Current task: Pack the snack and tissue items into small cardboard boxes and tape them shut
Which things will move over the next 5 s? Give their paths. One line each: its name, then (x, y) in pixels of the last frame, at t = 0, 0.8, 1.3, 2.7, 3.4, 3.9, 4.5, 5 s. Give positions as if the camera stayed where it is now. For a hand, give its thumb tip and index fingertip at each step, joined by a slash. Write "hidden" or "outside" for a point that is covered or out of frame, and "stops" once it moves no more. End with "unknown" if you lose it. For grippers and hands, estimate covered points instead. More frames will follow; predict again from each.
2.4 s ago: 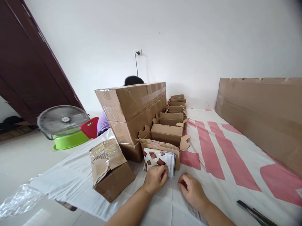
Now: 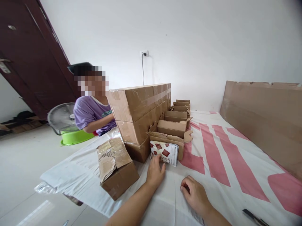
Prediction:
white snack packet with brown squares: (164, 153) (169, 143) stops
small taped cardboard box: (117, 168) (117, 168) (117, 168) (117, 168) (147, 179) (201, 200) stops
small open cardboard box: (169, 135) (175, 128) stops
left hand: (163, 165)/(163, 156) (168, 153)/(165, 144) (170, 163)/(167, 154) (83, 172)/(84, 167) (116, 167)/(127, 163) (163, 195)/(166, 201) (164, 196)/(163, 206) (166, 196)/(163, 205)
right hand: (184, 186)/(183, 189) (183, 186)/(183, 190) (184, 185)/(183, 189) outside/(177, 202) (180, 220)/(180, 198) (233, 220)/(223, 207) (234, 223)/(226, 213) (238, 220)/(229, 212)

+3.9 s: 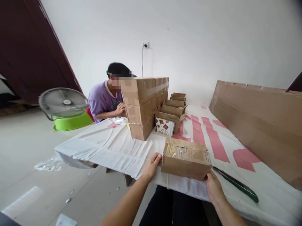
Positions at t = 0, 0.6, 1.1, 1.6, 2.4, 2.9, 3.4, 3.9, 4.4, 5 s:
green utility knife: (237, 184) (237, 184) (237, 184) (230, 181) (194, 146) (226, 152) (231, 174) hidden hidden (235, 181)
left hand: (161, 155)/(162, 161) (162, 156)/(160, 164) (163, 157)/(161, 163) (166, 168)/(164, 148) (171, 173)/(165, 147) stops
right hand: (204, 168)/(200, 164) (204, 169)/(201, 166) (207, 167)/(203, 166) (229, 181)/(227, 174) (191, 145)/(182, 145) (223, 151)/(210, 149) (225, 172)/(223, 167) (187, 149)/(180, 145) (182, 143)/(182, 145) (221, 155)/(221, 156)

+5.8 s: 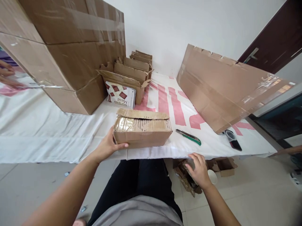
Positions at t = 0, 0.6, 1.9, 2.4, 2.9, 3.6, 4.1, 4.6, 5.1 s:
small taped cardboard box: (143, 129) (146, 129) (145, 133) (143, 132) (148, 133) (153, 129) (150, 134) (145, 135) (144, 135)
left hand: (130, 142)/(121, 122) (130, 143)/(123, 121) (129, 145)/(122, 121) (129, 145)/(122, 121) (129, 145)/(122, 121) (129, 148)/(123, 122) (121, 145)/(122, 122) (144, 130)/(138, 131) (107, 129)/(114, 130)
right hand: (188, 162)/(188, 155) (181, 141)/(183, 135) (155, 141)/(154, 136) (138, 144)/(139, 133) (152, 129)/(156, 120) (166, 110)/(169, 107) (154, 125)/(155, 112) (151, 131)/(153, 112) (152, 130)/(153, 113)

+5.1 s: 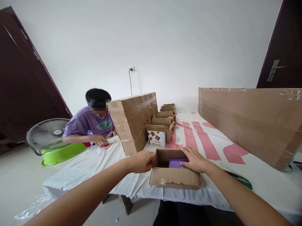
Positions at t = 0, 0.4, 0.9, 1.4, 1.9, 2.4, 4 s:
small taped cardboard box: (175, 169) (175, 167) (177, 167) (173, 168) (159, 156) (153, 150) (153, 150)
purple tissue pack: (178, 164) (178, 164) (176, 163) (175, 156) (185, 156) (180, 171) (203, 136)
left hand: (150, 163)/(154, 164) (166, 165)/(165, 154) (167, 176)/(164, 162) (162, 173)/(159, 169) (149, 159)/(155, 153) (173, 176)/(175, 174) (198, 138)/(193, 127)
right hand: (180, 164)/(179, 148) (180, 166)/(177, 150) (178, 168)/(180, 166) (177, 149)/(176, 153) (190, 146)/(190, 151) (188, 168)/(188, 168) (216, 140)/(216, 135)

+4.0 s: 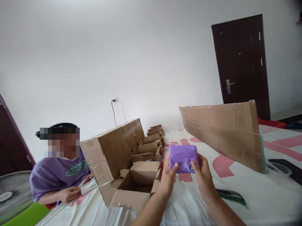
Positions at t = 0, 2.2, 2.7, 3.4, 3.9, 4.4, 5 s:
small taped cardboard box: (137, 185) (137, 185) (137, 185) (141, 177) stops
purple tissue pack: (183, 158) (183, 219) outside (147, 207) stops
left hand: (177, 162)/(173, 150) outside/(171, 207) outside/(162, 213) (142, 216)/(136, 200) (143, 214)/(137, 200) stops
right hand: (194, 160)/(195, 153) (188, 210)/(192, 202) outside/(184, 207) (156, 205)/(158, 193) (157, 209)/(158, 197) (157, 209)/(159, 199) (157, 207)/(158, 196)

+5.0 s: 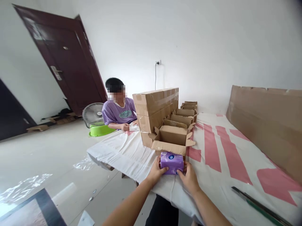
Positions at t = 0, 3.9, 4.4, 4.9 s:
purple tissue pack: (172, 163) (175, 158) (172, 156) (171, 157)
left hand: (169, 166)/(165, 155) (168, 164)/(166, 152) (164, 160)/(161, 149) (164, 160)/(162, 149)

